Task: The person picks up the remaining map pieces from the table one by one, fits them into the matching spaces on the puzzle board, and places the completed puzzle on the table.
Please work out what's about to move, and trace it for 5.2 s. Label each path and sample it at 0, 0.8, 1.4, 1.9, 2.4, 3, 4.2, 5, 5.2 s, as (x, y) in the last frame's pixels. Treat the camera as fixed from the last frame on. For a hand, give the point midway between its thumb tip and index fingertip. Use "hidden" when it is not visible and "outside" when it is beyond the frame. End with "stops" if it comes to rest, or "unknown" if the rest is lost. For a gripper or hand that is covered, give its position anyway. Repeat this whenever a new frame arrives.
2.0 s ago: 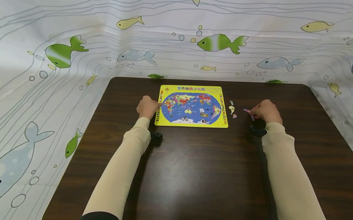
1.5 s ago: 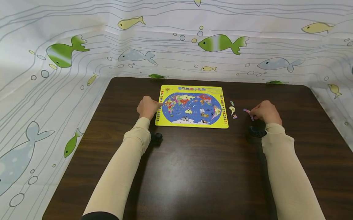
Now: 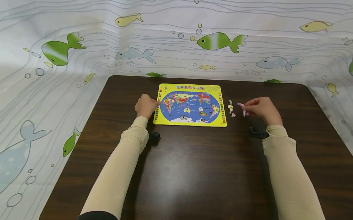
long purple map piece: (243, 108) (215, 110) stops
right hand: (241, 107) (216, 108) (216, 109) (215, 110) stops

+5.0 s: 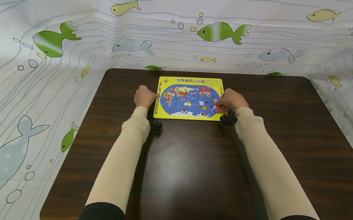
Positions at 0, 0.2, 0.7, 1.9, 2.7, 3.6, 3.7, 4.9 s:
right hand: (214, 104) (214, 104) (214, 107) (235, 101) (233, 102) stops

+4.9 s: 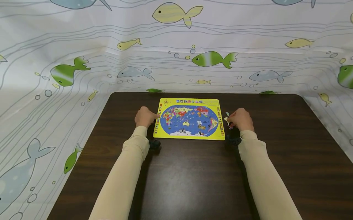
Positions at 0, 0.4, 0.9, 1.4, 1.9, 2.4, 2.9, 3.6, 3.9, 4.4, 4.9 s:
pale yellow map piece: (227, 120) (226, 120) (226, 120) (226, 120) (226, 120) (222, 119) (217, 120) (215, 120) stops
right hand: (227, 121) (227, 121) (226, 121) (226, 121) (227, 120) (224, 119) (218, 119) (216, 119) stops

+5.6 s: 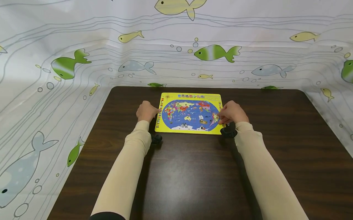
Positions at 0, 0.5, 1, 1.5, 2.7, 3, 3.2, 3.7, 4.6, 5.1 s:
small pink map piece: (229, 124) (229, 124) (229, 124) (227, 123) (228, 123) (228, 124) (228, 124) (228, 124) (228, 123) (219, 113)
right hand: (218, 115) (232, 117) (228, 122) (228, 123) (228, 124) (227, 124) (227, 123) (227, 124) (228, 122) (217, 112)

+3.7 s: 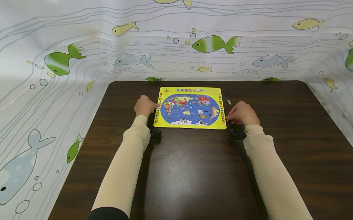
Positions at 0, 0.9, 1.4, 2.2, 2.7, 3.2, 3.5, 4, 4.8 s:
small pink map piece: (227, 118) (228, 117) (218, 107) (214, 107) stops
right hand: (226, 119) (228, 116) (217, 106) (213, 105) (212, 105) (211, 106) (211, 108) stops

